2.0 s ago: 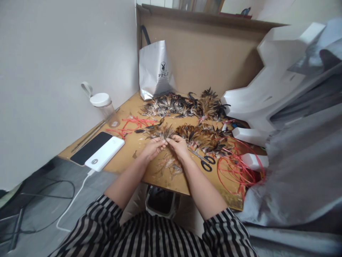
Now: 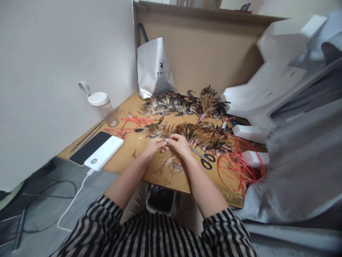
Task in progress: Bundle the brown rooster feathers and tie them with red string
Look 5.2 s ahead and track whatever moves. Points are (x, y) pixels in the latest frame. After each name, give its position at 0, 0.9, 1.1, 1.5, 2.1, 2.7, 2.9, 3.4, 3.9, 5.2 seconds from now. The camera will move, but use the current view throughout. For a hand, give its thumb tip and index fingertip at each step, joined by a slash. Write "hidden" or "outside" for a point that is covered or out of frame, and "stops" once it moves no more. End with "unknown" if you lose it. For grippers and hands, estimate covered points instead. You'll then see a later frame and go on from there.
left hand: (168, 143)/(168, 144) (170, 144)/(170, 147) (169, 143)/(169, 147) (161, 137)/(164, 135) (163, 139)/(166, 136) (166, 141)/(167, 141) (168, 143)/(168, 146) (169, 146)/(168, 149) (171, 149)/(172, 149) (165, 139)/(165, 140)
right hand: (166, 140)/(168, 141) (167, 138)/(171, 144) (167, 137)/(170, 142) (163, 142)/(164, 132) (163, 143)/(162, 133) (166, 139)/(166, 136) (167, 139)/(168, 140) (167, 141)/(170, 144) (168, 141)/(171, 144) (180, 145)/(180, 147)

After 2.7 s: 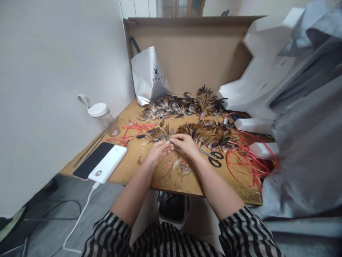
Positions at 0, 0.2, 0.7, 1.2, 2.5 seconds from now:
left hand: (170, 143)/(172, 143) (173, 145)/(173, 148) (174, 148)/(173, 151) (177, 151)/(178, 150) (169, 142)/(169, 142)
right hand: (171, 141)/(170, 139) (171, 141)/(172, 142) (171, 143)/(175, 146) (172, 142)/(176, 145) (185, 145)/(186, 147)

